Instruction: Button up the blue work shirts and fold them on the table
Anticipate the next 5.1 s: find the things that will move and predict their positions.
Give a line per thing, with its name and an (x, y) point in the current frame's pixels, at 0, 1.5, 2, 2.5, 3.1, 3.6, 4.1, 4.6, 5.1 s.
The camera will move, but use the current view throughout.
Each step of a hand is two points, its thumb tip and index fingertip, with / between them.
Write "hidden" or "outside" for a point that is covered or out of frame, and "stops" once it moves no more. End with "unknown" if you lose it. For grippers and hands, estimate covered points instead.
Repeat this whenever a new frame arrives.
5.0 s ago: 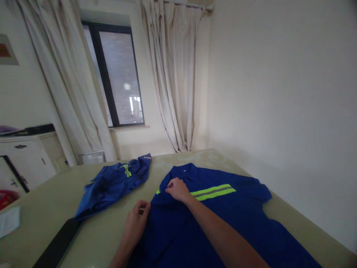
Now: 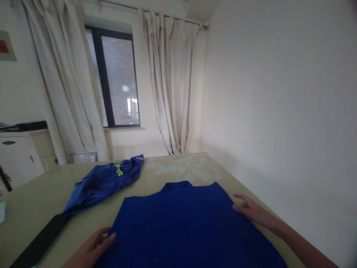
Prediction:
blue work shirt with reflective stripes: (184, 231) (195, 215) (195, 209) (206, 211) (206, 196) (201, 163) stops
blue work shirt with reflective stripes: (104, 182) (104, 182) (104, 182) (104, 182) (104, 182) (105, 182) (121, 194) (155, 217) (160, 211)
left hand: (114, 237)/(114, 232) (154, 187)/(158, 190) (191, 246)/(204, 231) unknown
right hand: (234, 206)/(231, 196) (180, 181)/(172, 185) (197, 194)/(198, 188) (217, 193)/(215, 180) (195, 254)/(190, 212) (191, 191)/(186, 180) (176, 198)/(174, 192) (180, 197)/(177, 187) (202, 179)/(203, 175)

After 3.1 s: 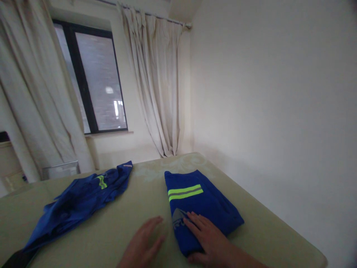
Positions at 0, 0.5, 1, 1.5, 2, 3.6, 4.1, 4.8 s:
blue work shirt with reflective stripes: (198, 205) (192, 167) stops
blue work shirt with reflective stripes: (81, 199) (82, 200) (101, 214) (143, 236) (151, 225) (156, 230) (153, 225) (165, 257)
left hand: (157, 235)/(161, 219) (93, 225)/(82, 215) (133, 225)/(141, 216) (143, 229)/(142, 217) unknown
right hand: (191, 267)/(184, 220) (184, 196)/(178, 185) (168, 207)/(165, 200) (172, 205)/(169, 193) (194, 182)/(195, 178) (196, 181)/(194, 181) (200, 179)/(198, 171) (208, 202)/(204, 201)

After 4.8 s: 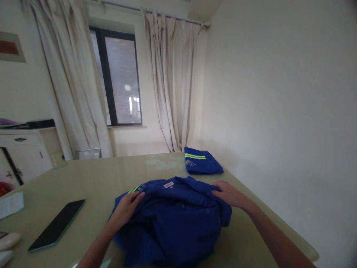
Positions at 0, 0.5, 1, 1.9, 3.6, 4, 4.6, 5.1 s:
blue work shirt with reflective stripes: (173, 220) (172, 222) (162, 217) (166, 182) (163, 202) (167, 201) (164, 205) (157, 207)
left hand: (145, 193)/(145, 200) (143, 208)/(143, 202) (129, 179)/(132, 180) (149, 147)/(148, 139) (137, 201)/(140, 199) (165, 189)/(171, 180) (113, 186)/(113, 189) (153, 195)/(148, 188)
right hand: (210, 190)/(207, 190) (207, 180)/(202, 170) (204, 158)/(203, 166) unknown

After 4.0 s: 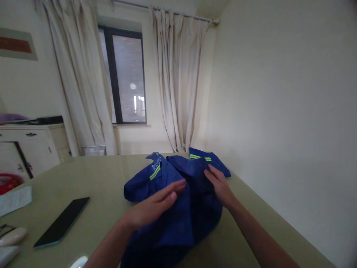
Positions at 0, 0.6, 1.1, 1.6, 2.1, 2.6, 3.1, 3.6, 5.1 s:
blue work shirt with reflective stripes: (173, 205) (168, 207) (161, 209) (166, 209) (172, 203) (164, 195) (166, 190) (164, 192) (163, 192)
left hand: (172, 192)/(178, 183) (118, 186)/(118, 188) (158, 197)/(152, 188) (154, 195)/(155, 185) (150, 191)/(153, 181) (160, 199)/(159, 188) (155, 197)/(159, 190) (167, 220)/(166, 214) (164, 206)/(168, 192)
right hand: (205, 176)/(200, 171) (203, 202)/(199, 191) (196, 210)/(191, 207) (191, 202)/(194, 199) (209, 158)/(205, 152) (176, 194)/(177, 184) (171, 205)/(168, 204) (182, 188)/(183, 193) (216, 173)/(216, 172)

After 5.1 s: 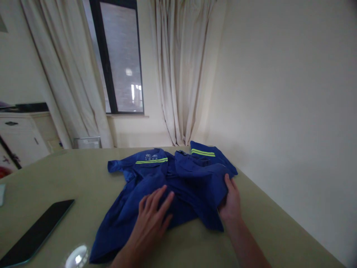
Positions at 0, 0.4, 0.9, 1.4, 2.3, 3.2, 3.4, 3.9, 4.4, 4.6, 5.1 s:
blue work shirt with reflective stripes: (162, 194) (167, 199) (164, 202) (164, 201) (164, 202) (164, 202) (164, 203) (164, 203) (162, 204) (162, 208) (161, 204)
left hand: (163, 210)/(167, 194) (176, 243)/(177, 245) (162, 215)/(163, 223) (164, 214)/(169, 212) (169, 212)/(171, 209) (170, 210)/(169, 205) (169, 210)/(167, 204) (168, 206)/(165, 204) (163, 214)/(164, 198) outside/(174, 256) (152, 208)/(156, 209)
right hand: (225, 173)/(222, 171) (225, 173)/(222, 171) (176, 201)/(176, 205) (172, 208)/(174, 210) (172, 210)/(172, 212) (175, 216)/(171, 217) (173, 218)/(168, 221) (170, 214)/(168, 212) (185, 222)/(171, 209) (197, 249)/(183, 239) (166, 214)/(167, 214)

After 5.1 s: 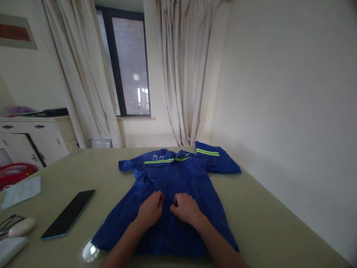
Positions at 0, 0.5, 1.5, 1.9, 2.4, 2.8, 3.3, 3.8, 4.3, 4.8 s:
left hand: (160, 200)/(164, 202) (171, 209)/(174, 208) (172, 204)/(176, 200) (171, 203)/(177, 197) (170, 201)/(175, 192) (171, 196)/(174, 198) (173, 197)/(171, 195) (173, 203)/(178, 202) (165, 203)/(171, 196) (171, 205)/(170, 193)
right hand: (173, 206)/(174, 206) (178, 192)/(178, 194) (179, 201)/(173, 199) (176, 198)/(172, 194) (178, 196)/(174, 193) (178, 201)/(174, 197) (176, 201)/(173, 198) (178, 198)/(176, 201) (176, 203)/(175, 202) (183, 205)/(178, 192)

